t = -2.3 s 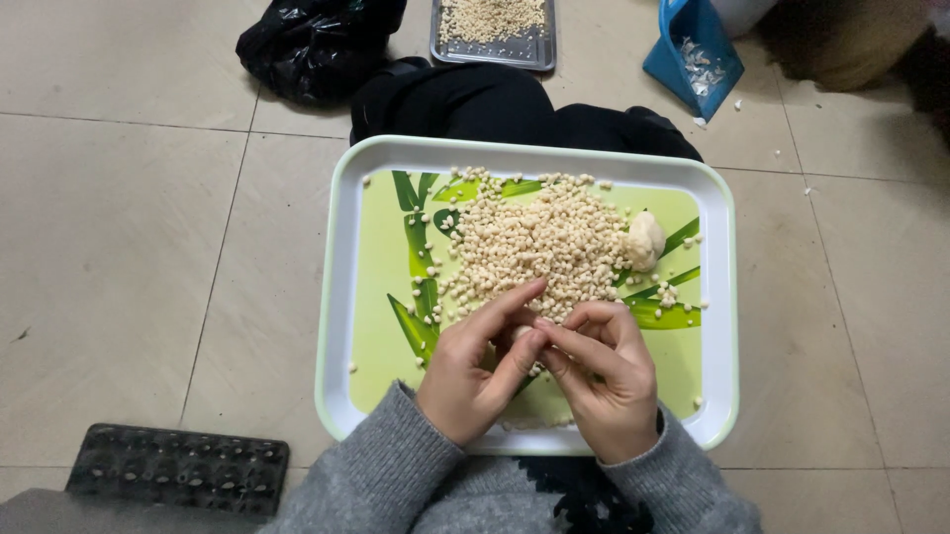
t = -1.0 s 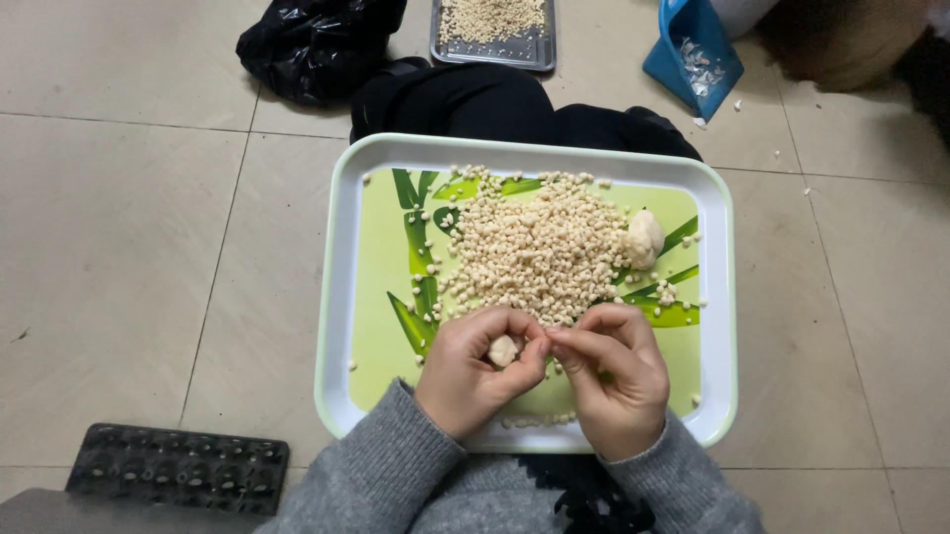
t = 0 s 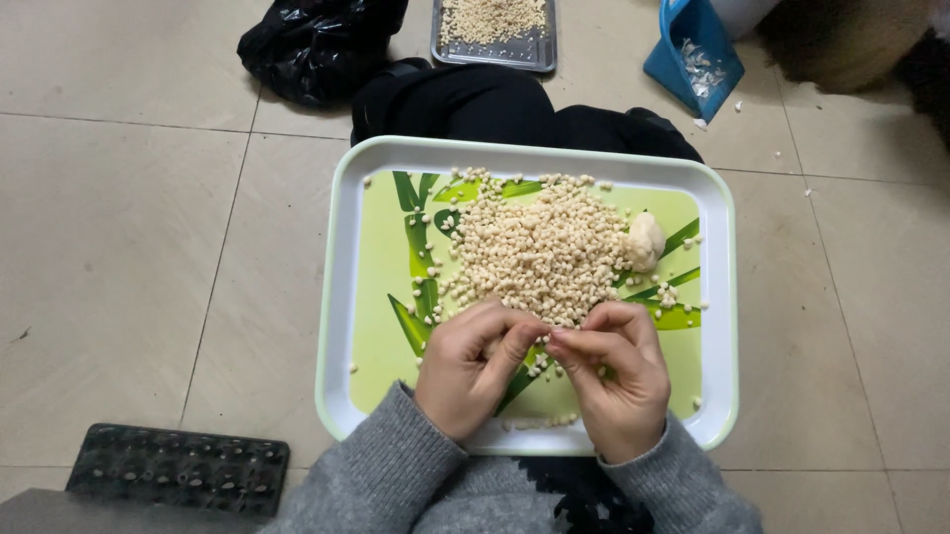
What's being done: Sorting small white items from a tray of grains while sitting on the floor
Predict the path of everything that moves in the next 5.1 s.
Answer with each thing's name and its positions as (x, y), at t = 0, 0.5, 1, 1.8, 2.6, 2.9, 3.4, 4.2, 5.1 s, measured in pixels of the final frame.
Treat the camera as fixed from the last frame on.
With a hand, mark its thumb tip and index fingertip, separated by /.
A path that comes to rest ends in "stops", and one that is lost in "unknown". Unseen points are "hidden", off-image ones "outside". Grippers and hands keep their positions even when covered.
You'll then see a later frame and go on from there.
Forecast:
small dough lump: (488, 353) (499, 353) (501, 358) (528, 330) (513, 344) (508, 350) (504, 351) (489, 354) (498, 355)
thin strip of dough: hidden hidden hidden hidden (603, 339) (563, 349) (565, 349) (583, 333) (559, 349)
left hand: (539, 333)/(540, 333) (543, 348)/(545, 343) (534, 359)/(526, 365) (530, 336)/(543, 295) (512, 322)/(532, 298) (548, 348)/(553, 339) (548, 353)/(552, 352) (537, 339)/(522, 363) (547, 356)/(552, 349)
right hand: (550, 349)/(558, 338) (556, 347)/(550, 329) (581, 350)/(576, 360) (539, 353)/(547, 310) (585, 339)/(585, 337) (555, 352)/(559, 334) (556, 353)/(557, 338) (569, 335)/(571, 331) (554, 356)/(555, 339)

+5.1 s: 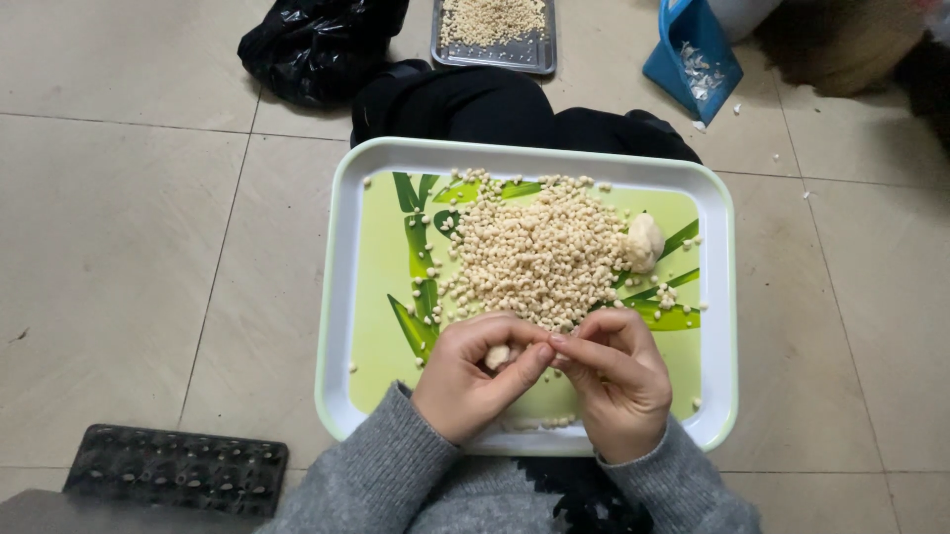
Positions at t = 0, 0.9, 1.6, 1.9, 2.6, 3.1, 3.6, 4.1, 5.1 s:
thin strip of dough: (558, 350) (577, 342) (561, 352) (560, 353) (580, 345) (557, 346) hidden hidden hidden
left hand: (546, 357)/(551, 350) (529, 333)/(520, 350) (545, 348)/(550, 347) (548, 359)/(553, 354) (525, 331)/(513, 359) (536, 337)/(537, 331) (547, 354)/(547, 347) (521, 330)/(500, 365) (542, 354)/(546, 346)
right hand: (554, 357)/(554, 340) (566, 345)/(564, 334) (550, 358)/(563, 342) (553, 359)/(560, 347) (575, 345)/(569, 339) (552, 356)/(562, 338) (556, 353)/(559, 343) (586, 337)/(581, 344) (553, 351)/(552, 336)

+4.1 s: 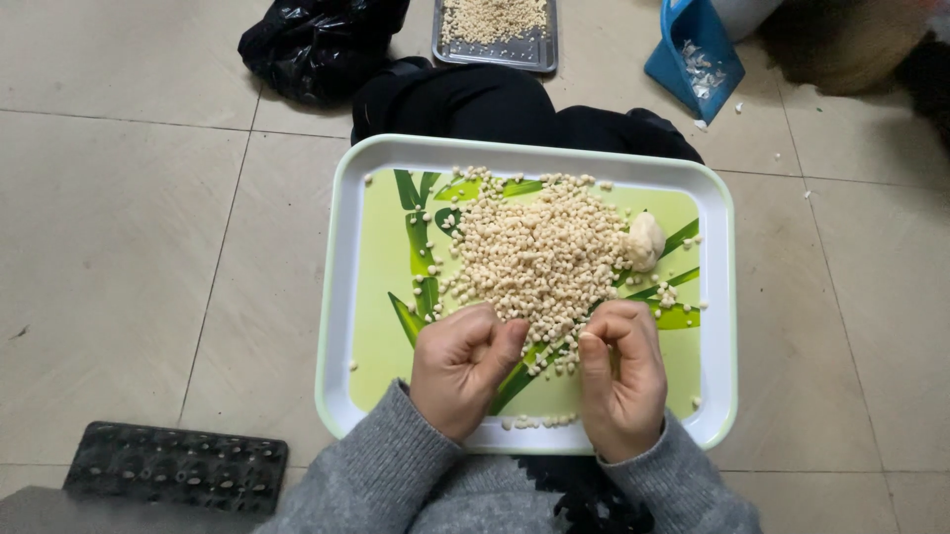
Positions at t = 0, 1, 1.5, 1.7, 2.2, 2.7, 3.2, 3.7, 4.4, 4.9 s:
small dough lump: (493, 357) (492, 359) (486, 354) (488, 357) (492, 362) (493, 360) (480, 353) (499, 371) (485, 356) (498, 326)
left hand: (521, 328)/(500, 364) (543, 352)/(546, 345) (527, 341)/(521, 352) (531, 330)/(505, 364) (541, 347)/(548, 332) (535, 362)/(538, 357) (528, 330)/(517, 355) (544, 361)/(563, 332) (524, 345)/(523, 350) (515, 342)/(525, 321)
right hand: (586, 336)/(582, 343) (553, 350)/(553, 334) (583, 340)/(574, 341) (562, 345)/(567, 339) (554, 348)/(558, 336) (550, 360)/(553, 347) (574, 351)/(572, 359) (566, 349)/(564, 351) (556, 348)/(561, 340) (564, 341)/(561, 323)

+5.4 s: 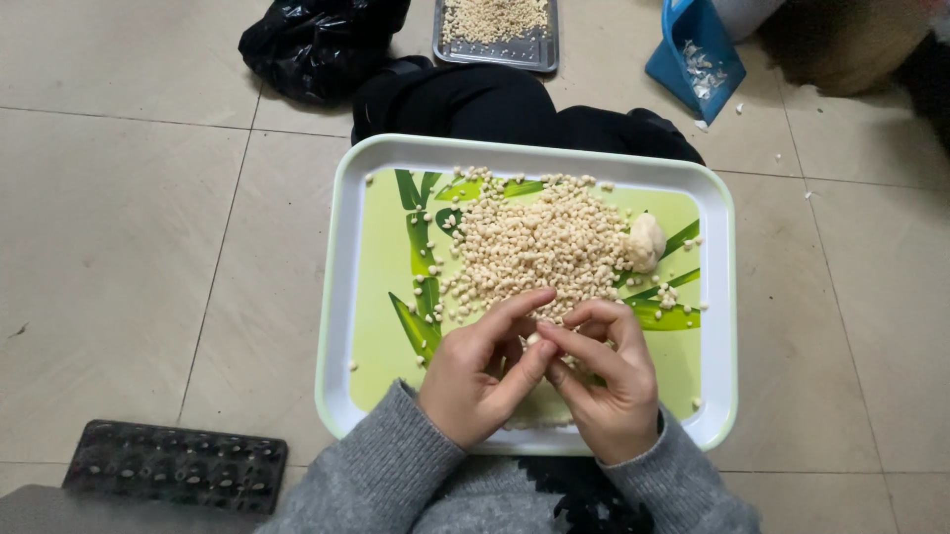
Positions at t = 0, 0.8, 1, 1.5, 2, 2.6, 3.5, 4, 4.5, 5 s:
thin strip of dough: hidden (589, 337) (575, 333) (551, 334) (555, 348) (569, 356) (555, 337) (590, 353) (559, 342) (548, 345)
left hand: (544, 350)/(551, 292) (499, 333)/(529, 314) (503, 345)/(538, 345) (547, 344)/(552, 332) (541, 339)/(539, 345) (544, 349)/(540, 355) (542, 346)/(548, 324) (521, 340)/(518, 353) (532, 332)/(540, 320) (541, 348)/(546, 346)
right hand: (543, 362)/(541, 323) (578, 339)/(578, 327) (567, 347)/(585, 314) (561, 348)/(554, 324) (547, 358)/(547, 326) (554, 359)/(560, 349) (552, 352)/(559, 335) (569, 353)/(568, 349) (549, 351)/(558, 330) (551, 353)/(553, 335)

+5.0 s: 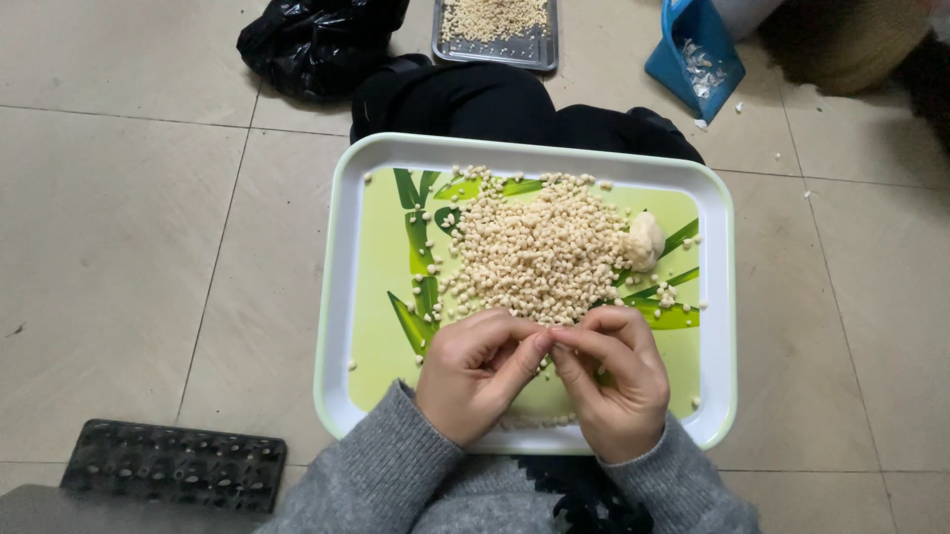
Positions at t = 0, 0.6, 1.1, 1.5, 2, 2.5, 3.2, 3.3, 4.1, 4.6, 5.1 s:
thin strip of dough: (551, 343) (571, 345) (554, 339) (573, 353) (561, 340) (556, 346) (562, 343) (560, 344) (577, 356) (561, 343) (557, 345)
left hand: (544, 346)/(549, 344) (530, 327)/(518, 310) (546, 348)/(552, 338) (528, 336)/(531, 342) (540, 336)/(535, 298) (542, 347)/(546, 345) (543, 343)/(542, 321) (544, 347)/(551, 332) (534, 364)/(535, 363) (522, 321)/(534, 295) (545, 349)/(554, 339)
right hand: (553, 351)/(556, 333) (558, 351)/(557, 337) (556, 351)/(553, 328) (562, 356)/(564, 351) (552, 351)/(556, 326) (551, 352)/(554, 337) (555, 352)/(558, 329) (554, 353)/(556, 330) (562, 362)/(564, 354) (555, 349)/(555, 331) (554, 352)/(555, 333)

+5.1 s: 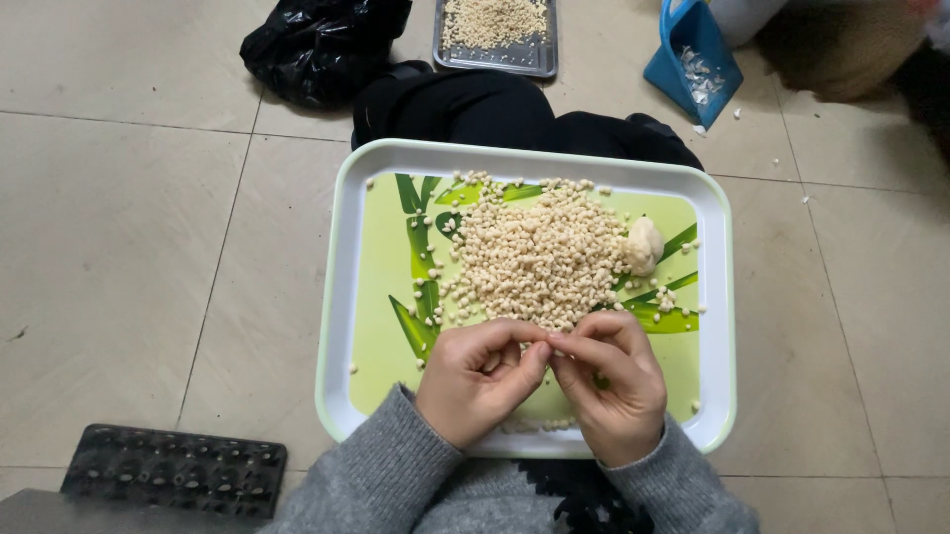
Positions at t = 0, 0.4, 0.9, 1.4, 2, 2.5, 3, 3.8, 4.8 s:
left hand: (543, 354)/(552, 344) (533, 367)/(532, 364) (533, 340)/(529, 305) (542, 356)/(544, 356) (541, 344)/(528, 342) (542, 359)/(551, 337) (534, 358)/(538, 356) (533, 356)/(541, 346) (512, 338)/(506, 368)
right hand: (552, 357)/(552, 339) (558, 364)/(561, 357) (548, 355)/(551, 334) (548, 361)/(554, 346) (553, 354)/(556, 343) (551, 363)/(548, 343) (545, 367)/(545, 350) (548, 363)/(548, 345) (561, 360)/(558, 364)

